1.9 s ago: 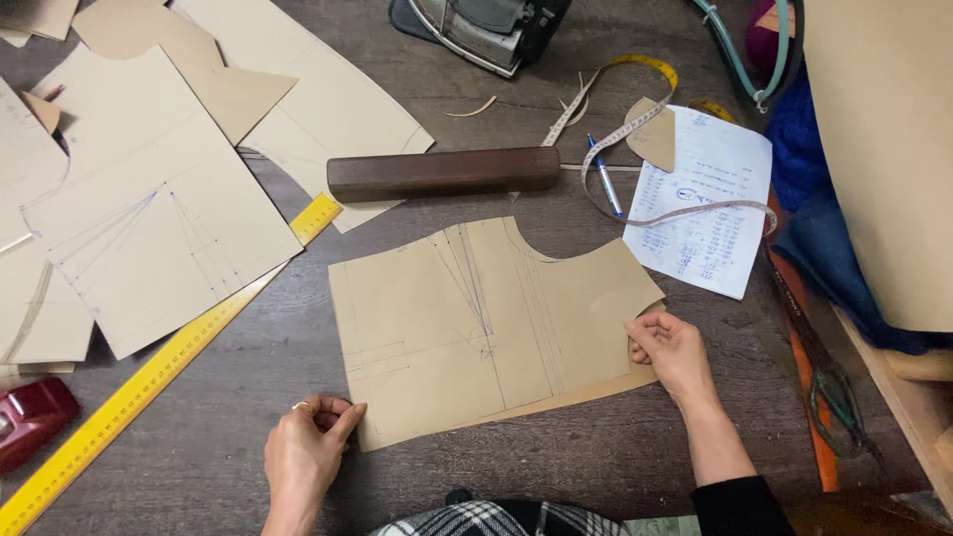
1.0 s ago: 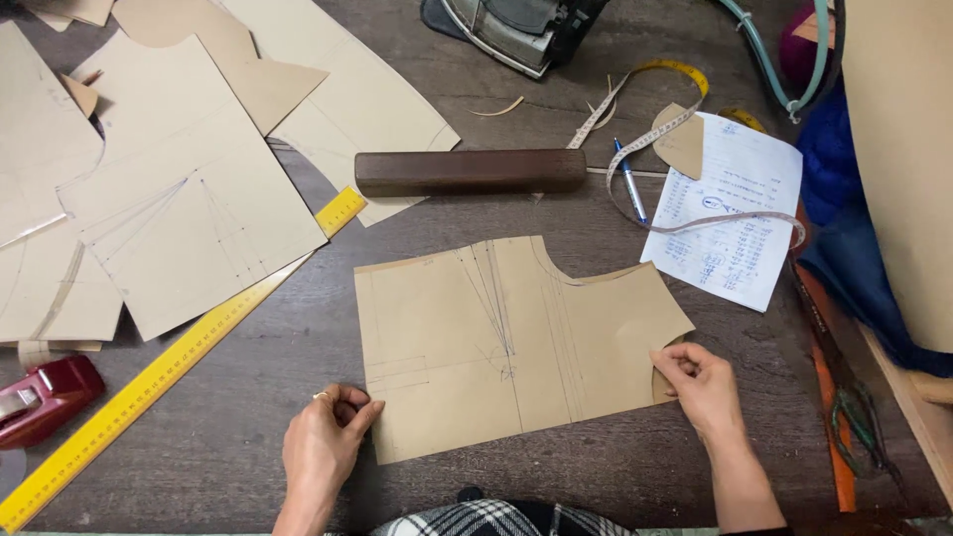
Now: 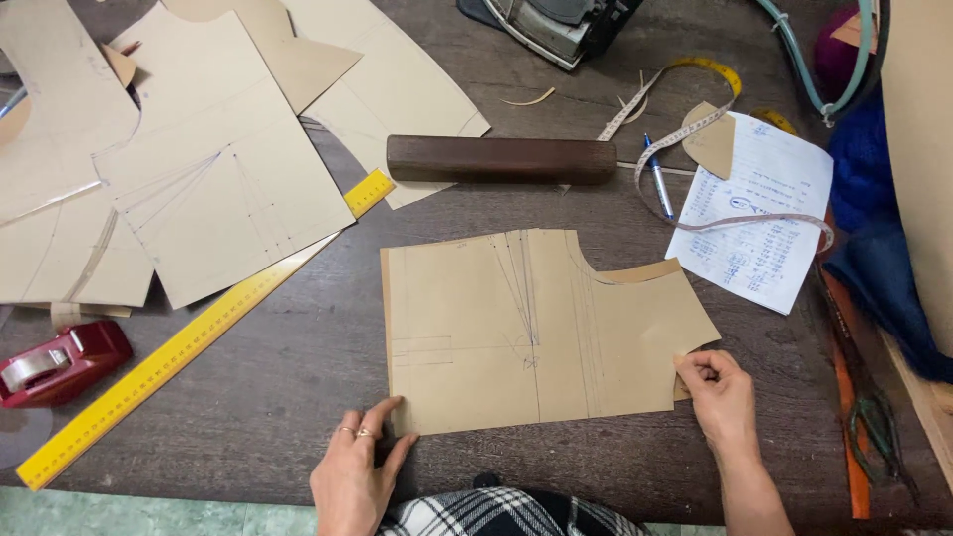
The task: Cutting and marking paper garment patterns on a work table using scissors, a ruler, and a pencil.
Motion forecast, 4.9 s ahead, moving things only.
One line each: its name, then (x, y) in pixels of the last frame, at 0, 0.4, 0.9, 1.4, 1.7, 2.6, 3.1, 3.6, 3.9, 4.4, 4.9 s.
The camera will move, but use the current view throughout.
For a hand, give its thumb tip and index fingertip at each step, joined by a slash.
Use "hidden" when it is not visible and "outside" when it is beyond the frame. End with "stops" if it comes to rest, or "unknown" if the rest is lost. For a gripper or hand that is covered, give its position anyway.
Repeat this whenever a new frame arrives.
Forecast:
brown paper bodice pattern with dart lines: (539, 337) (540, 336) (540, 337) (538, 333) (536, 334) (520, 342) (515, 341) (512, 340) (513, 339) stops
left hand: (412, 438)/(394, 398) (412, 438)/(397, 398) (410, 426)/(397, 400) (380, 400)/(404, 335) (398, 405)/(426, 303) (441, 376)/(425, 299) (461, 381)/(426, 292) (465, 386)/(460, 289) (470, 387)/(473, 289) (472, 391)/(490, 285) (476, 394)/(492, 287)
right hand: (680, 361)/(682, 372) (679, 359)/(681, 371) (679, 361)/(681, 371) (679, 353)/(680, 362) (677, 355)/(679, 361) (672, 352)/(676, 361) (672, 351)/(676, 362) (670, 354)/(675, 367) (670, 355)/(677, 368) (677, 353)/(685, 359) (516, 319)/(523, 278)

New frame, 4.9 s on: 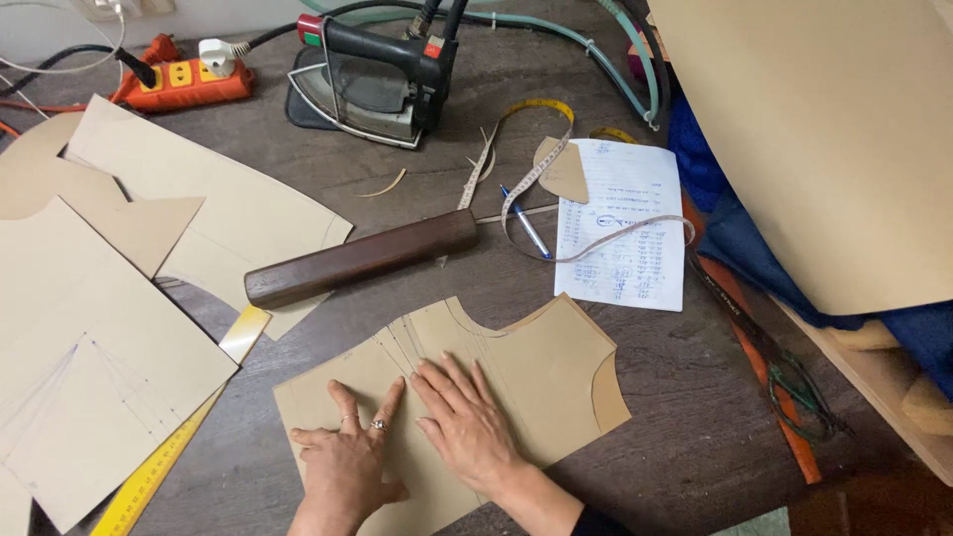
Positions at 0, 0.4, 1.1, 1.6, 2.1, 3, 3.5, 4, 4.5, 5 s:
left hand: (412, 501)/(397, 385) (408, 502)/(393, 384) (414, 463)/(393, 385) (451, 434)/(406, 383) (457, 410)/(412, 356) (418, 397)/(406, 359) (442, 399)/(406, 358) stops
right hand: (419, 419)/(415, 375) (480, 386)/(481, 344) (526, 371)/(535, 328) stops

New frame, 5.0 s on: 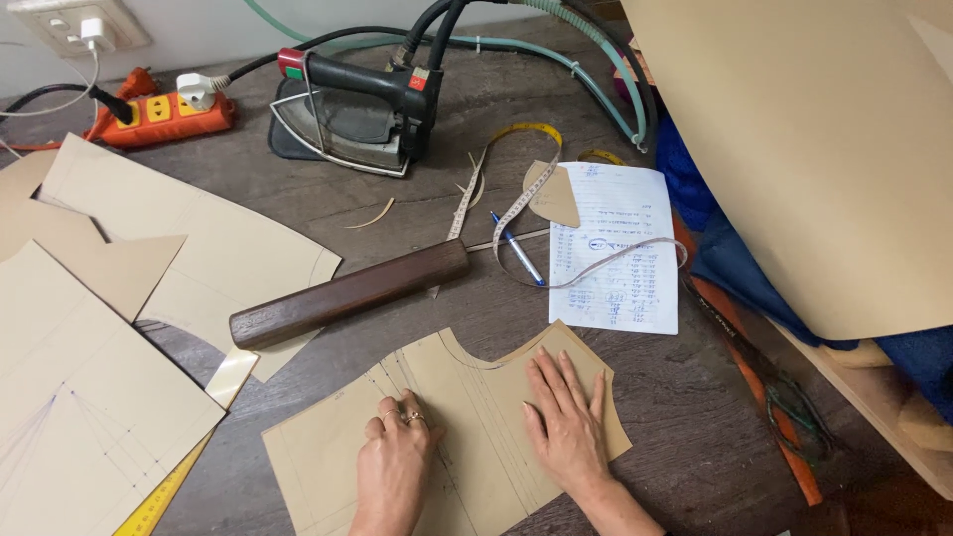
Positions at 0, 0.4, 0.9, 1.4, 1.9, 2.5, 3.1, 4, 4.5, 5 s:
left hand: (431, 432)/(401, 393) (418, 448)/(382, 411) (383, 451)/(336, 413) (379, 454)/(343, 411) (373, 456)/(337, 412) (370, 455)/(333, 413) stops
right hand: (524, 407)/(528, 363) (524, 409)/(528, 364) (522, 409)/(522, 366) (446, 358)/(461, 331) (442, 351)/(460, 329) (441, 351)/(459, 328) (439, 351)/(457, 328) (434, 352)/(456, 357) (436, 353)/(458, 354) (444, 361)/(457, 352)

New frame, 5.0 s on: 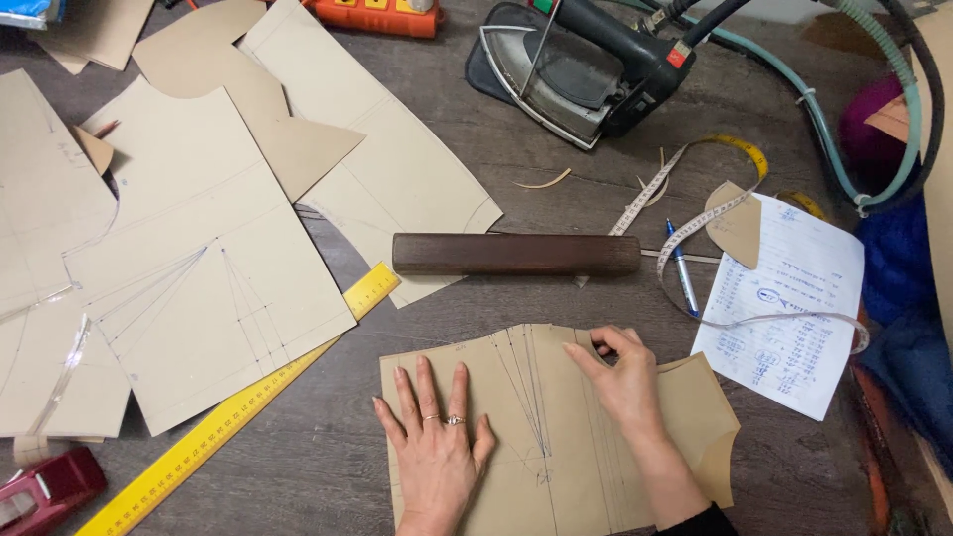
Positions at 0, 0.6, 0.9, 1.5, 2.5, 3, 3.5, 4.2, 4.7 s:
brown paper bodice pattern with dart lines: (543, 439) (545, 437) (546, 437) (549, 441) (561, 454) (556, 454) (553, 441) stops
left hand: (483, 416)/(460, 366) (482, 416)/(461, 364) (483, 417)/(461, 365) (473, 404)/(463, 368) (427, 398)/(438, 366) (416, 392)/(430, 373) (395, 396)/(433, 371) (434, 420)/(444, 372) (408, 399)/(416, 394)
right hand: (569, 349)/(583, 346) (564, 346)/(586, 359) (563, 345)/(587, 362) (569, 343)/(592, 348) (708, 451)/(723, 443) (682, 472)/(696, 473) (683, 467)/(695, 467) (684, 469)/(697, 470) (685, 468)/(706, 469)

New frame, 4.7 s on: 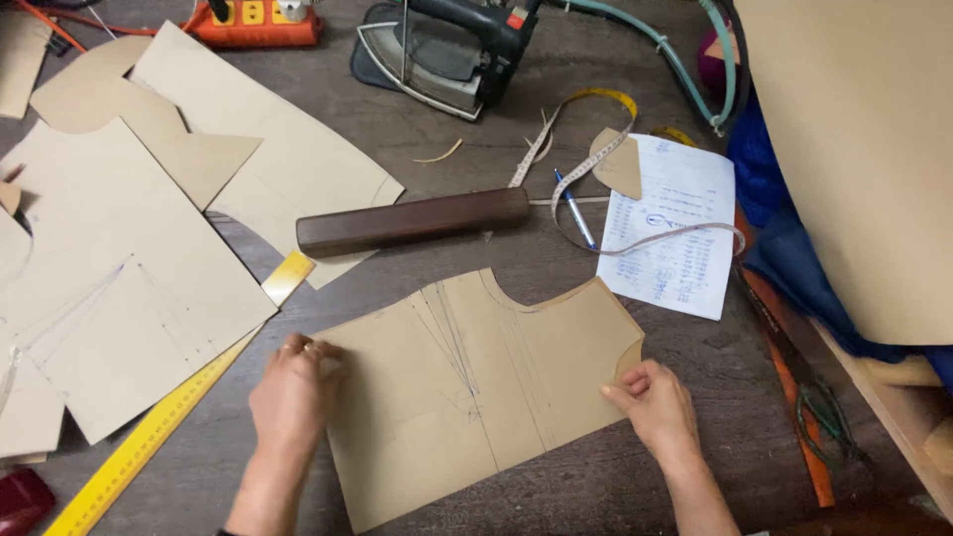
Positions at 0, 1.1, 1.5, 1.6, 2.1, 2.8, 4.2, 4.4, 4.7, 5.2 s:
brown paper bodice pattern with dart lines: (472, 389) (477, 392) (477, 390) (477, 389) (477, 389) (480, 389) (562, 453) stops
brown paper back bodice pattern: (630, 359) (630, 359) (630, 359) (630, 359) (636, 382) (637, 381) (497, 375) (503, 380) stops
left hand: (331, 371)/(341, 367) (332, 379)/(348, 347) (333, 361)/(326, 325) (336, 361)/(319, 317) (335, 362)/(325, 340) (330, 360)/(332, 336) (437, 535)/(494, 474) outside/(618, 522) unknown
right hand: (607, 391)/(627, 389) (608, 379)/(624, 370) (611, 324)/(631, 301) (611, 323)/(630, 303) (615, 329)/(623, 321) (622, 327)/(625, 321) (662, 368)/(640, 369) stops

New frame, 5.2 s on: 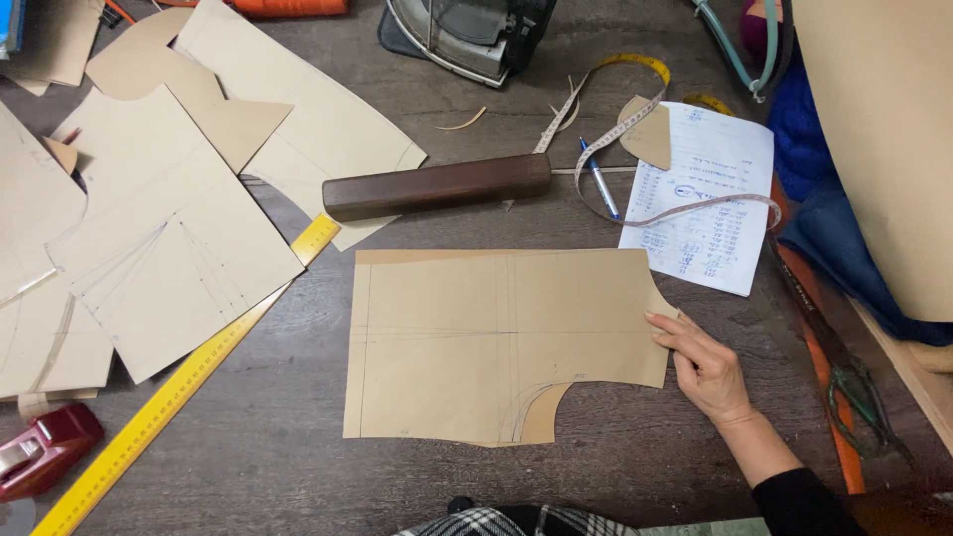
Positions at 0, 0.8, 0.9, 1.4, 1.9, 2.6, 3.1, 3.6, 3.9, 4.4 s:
long yellow ruler: (177, 387) (254, 393) (267, 393) (277, 377) (339, 463) (329, 462) (328, 462) (341, 435) (253, 401) (255, 392)
left hand: (873, 527)/outside (227, 390)/(220, 386) (260, 396)/(226, 378) (267, 403)/(269, 382) (405, 454)/(411, 430) (396, 452)/(392, 439) (398, 453)/(392, 440) (362, 430)/(366, 417) (250, 402)/(237, 402) (320, 388)/(309, 362)

